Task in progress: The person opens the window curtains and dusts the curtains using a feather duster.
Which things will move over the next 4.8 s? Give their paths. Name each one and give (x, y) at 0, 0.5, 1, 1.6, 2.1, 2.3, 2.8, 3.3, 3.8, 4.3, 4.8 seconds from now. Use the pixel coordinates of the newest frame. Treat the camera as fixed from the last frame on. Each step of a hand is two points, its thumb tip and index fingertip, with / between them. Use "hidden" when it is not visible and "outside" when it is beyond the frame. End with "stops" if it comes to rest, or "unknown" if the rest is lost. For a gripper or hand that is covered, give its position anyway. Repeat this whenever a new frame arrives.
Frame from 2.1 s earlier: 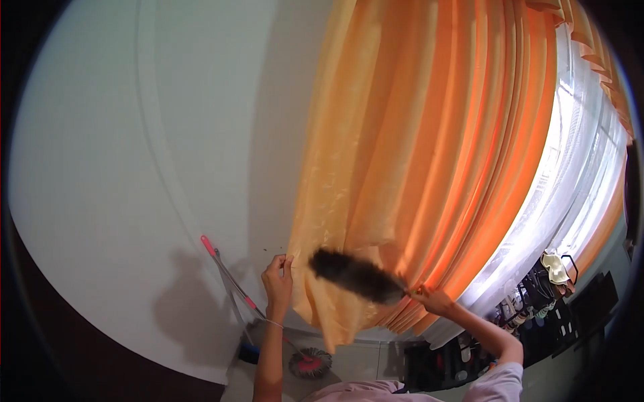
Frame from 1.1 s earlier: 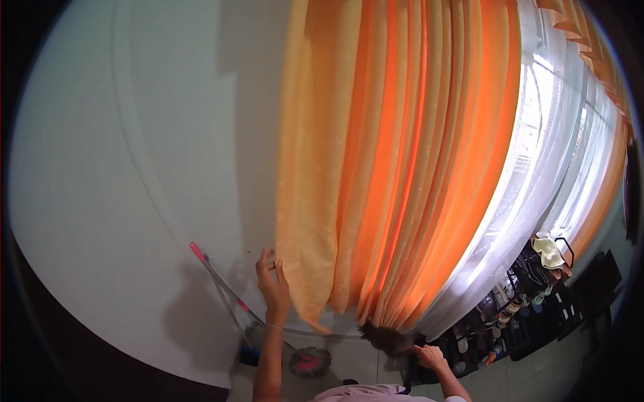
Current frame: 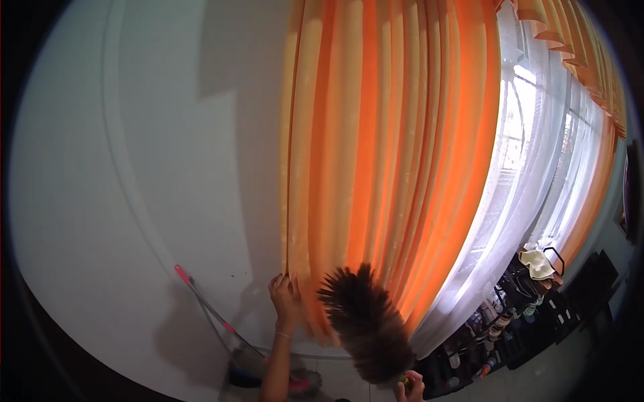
brown feather duster: (368, 327) (402, 82) (353, 74) (316, 178) (297, 234) (304, 341) (331, 323) (376, 378) (390, 372) (414, 238) outside
orange curtain panel: (384, 166) (363, 184) (380, 181) (369, 164) (372, 164) (362, 169) (358, 183) (384, 179) (404, 179) (382, 159) (381, 165)
left hand: (295, 275)/(295, 282) (288, 294)/(287, 298) (287, 297)/(286, 306) (280, 299)/(279, 306) (271, 295)/(270, 297) (257, 293)/(256, 293) (256, 291)/(255, 291) (328, 293)/(305, 277) (344, 285)/(339, 277) (307, 303)/(317, 289) (303, 316)/(311, 300)
right hand: (398, 381)/(406, 371) (374, 192)/(389, 177) (321, 170)/(330, 160) outside (325, 304)/(328, 296) (343, 372)/(340, 364) (365, 360)/(364, 351) (394, 390)/(394, 385) (425, 390)/(423, 385) (438, 333)/(437, 314) (383, 50)/(388, 48)

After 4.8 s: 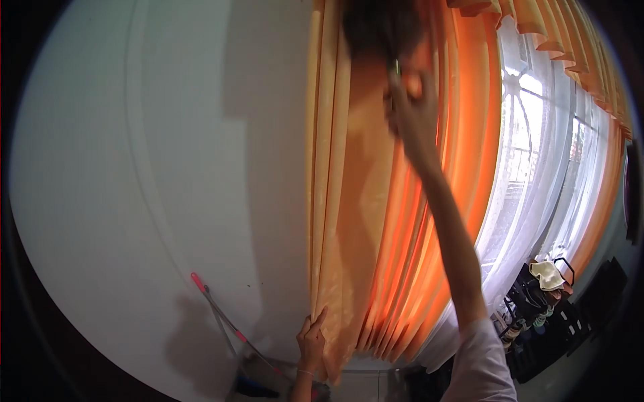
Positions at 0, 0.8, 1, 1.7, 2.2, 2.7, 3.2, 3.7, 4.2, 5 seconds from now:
brown feather duster: (384, 25) (330, 254) (336, 358) (329, 342) outside (389, 392) (385, 360) (393, 156) (380, 274) (358, 365)
orange curtain panel: (394, 181) (397, 186) (388, 193) (390, 210) (403, 204) (431, 197) (401, 191) (392, 248) (397, 200) (391, 202)
left hand: (316, 324)/(326, 309) (300, 320)/(308, 303) (292, 318)/(298, 300) (293, 315)/(298, 297) (345, 311)/(335, 294) (384, 297)/(377, 291) (333, 313)/(331, 302) (329, 321)/(334, 307) (335, 331)/(342, 316) (310, 320)/(314, 305)
right hand: (393, 76)/(398, 73) (353, 316)/(353, 308) (366, 382)/(360, 373) (369, 377)/(367, 370) outside outside (421, 398)/(425, 391) (393, 261)/(402, 247) (391, 17)/(399, 26) (395, 389)/(390, 381)

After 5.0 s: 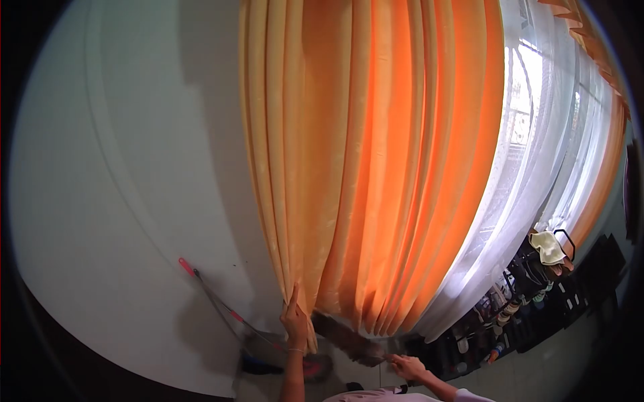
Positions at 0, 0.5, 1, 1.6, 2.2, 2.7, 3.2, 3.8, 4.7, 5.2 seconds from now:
brown feather duster: (352, 342) (372, 363) (401, 364) (409, 372) (400, 361) (402, 293) (368, 206) hidden (354, 348) (366, 362)
orange curtain panel: (374, 166) (370, 171) (399, 173) (412, 163) (400, 155) (390, 142) (402, 133) (386, 151) (369, 164) (372, 176)
left hand: (295, 301)/(297, 284) (304, 303)/(308, 285) (368, 282)/(338, 267) (382, 254)/(351, 252) (348, 274)/(343, 269) (329, 299)/(334, 286) (323, 307)/(328, 295) (327, 321)/(335, 309) (297, 312)/(304, 304) (304, 310)/(308, 297)
right hand: (391, 366)/(386, 358) (389, 369)/(387, 366) (411, 386)/(417, 380) (418, 399)/(422, 391) (420, 397)/(424, 390) (409, 361)/(414, 353) (376, 297)/(384, 284) outside (395, 369)/(390, 362) (384, 369)/(383, 365)

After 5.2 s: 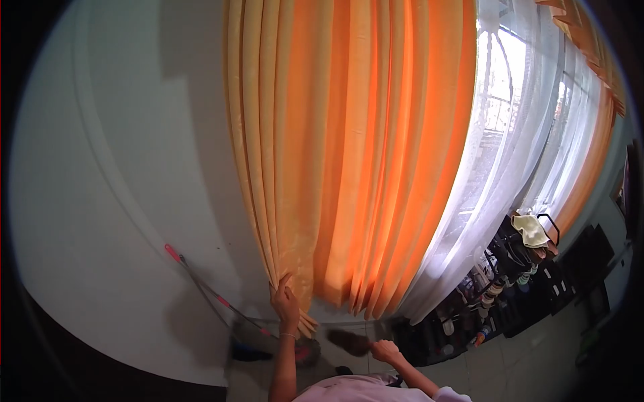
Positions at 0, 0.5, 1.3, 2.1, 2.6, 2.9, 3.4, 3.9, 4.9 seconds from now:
brown feather duster: (351, 343) (397, 348) (392, 347) (361, 42) (353, 20) (348, 8) (366, 337) (382, 342) (388, 311)
orange curtain panel: (350, 156) (371, 153) (385, 135) (359, 147) (355, 137) (352, 131) (358, 136) (364, 140) (374, 135)
left hand: (286, 289)/(290, 276) (347, 261)/(321, 249) (346, 257)/(338, 255) (314, 294)/(324, 284) unknown
right hand: (370, 350)/(369, 346) (407, 372)/(412, 366) (412, 379)/(412, 373) (369, 143)/(377, 124) unknown

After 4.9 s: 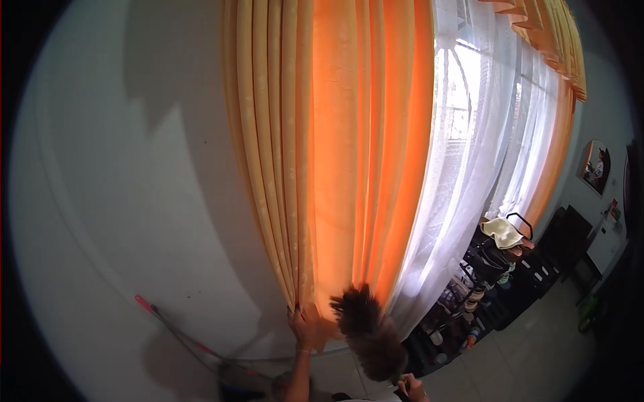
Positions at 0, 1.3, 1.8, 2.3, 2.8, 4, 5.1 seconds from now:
brown feather duster: (372, 337) (323, 78) (338, 360) (395, 377) (406, 392) (350, 351) hidden
orange curtain panel: (332, 166) (324, 163) (321, 169) (325, 176) (356, 171) (317, 171) (326, 160)
left hand: (304, 308)/(301, 302) (298, 334)/(295, 326) (288, 330)/(286, 325) (311, 323)/(312, 309) (378, 308)/(359, 300) (274, 324)/(277, 316) (296, 341)/(299, 334)
right hand: (398, 382)/(401, 379) (344, 181)/(348, 171) (374, 380)/(366, 370) (409, 391)/(411, 386) outside (398, 379)/(403, 377) outside

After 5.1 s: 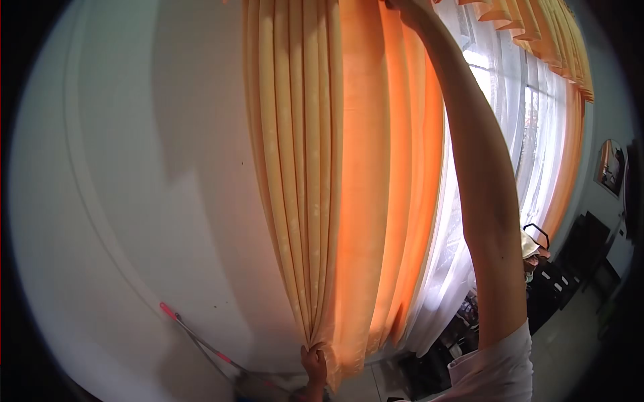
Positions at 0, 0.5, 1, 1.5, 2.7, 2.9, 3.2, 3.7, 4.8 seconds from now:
brown feather duster: hidden (331, 288) (397, 378) (417, 395) (443, 330) (458, 296) (379, 228) hidden (372, 378)
orange curtain panel: (350, 181) (346, 190) (346, 200) (365, 198) (344, 189) (343, 190) (335, 190) (349, 177) (342, 197)
left hand: (318, 350)/(322, 344) (313, 345)/(317, 338) (320, 340)/(323, 329) (374, 323)/(362, 311) (322, 342)/(318, 334) (319, 347)/(322, 337) (325, 343)/(331, 335) (329, 350)/(336, 342) (319, 342)/(324, 335)
right hand: outside (356, 345)/(356, 333) (408, 390)/(407, 385) outside (436, 391)/(440, 391) (433, 374)/(436, 371) (409, 332)/(425, 318) outside (402, 391)/(396, 383)

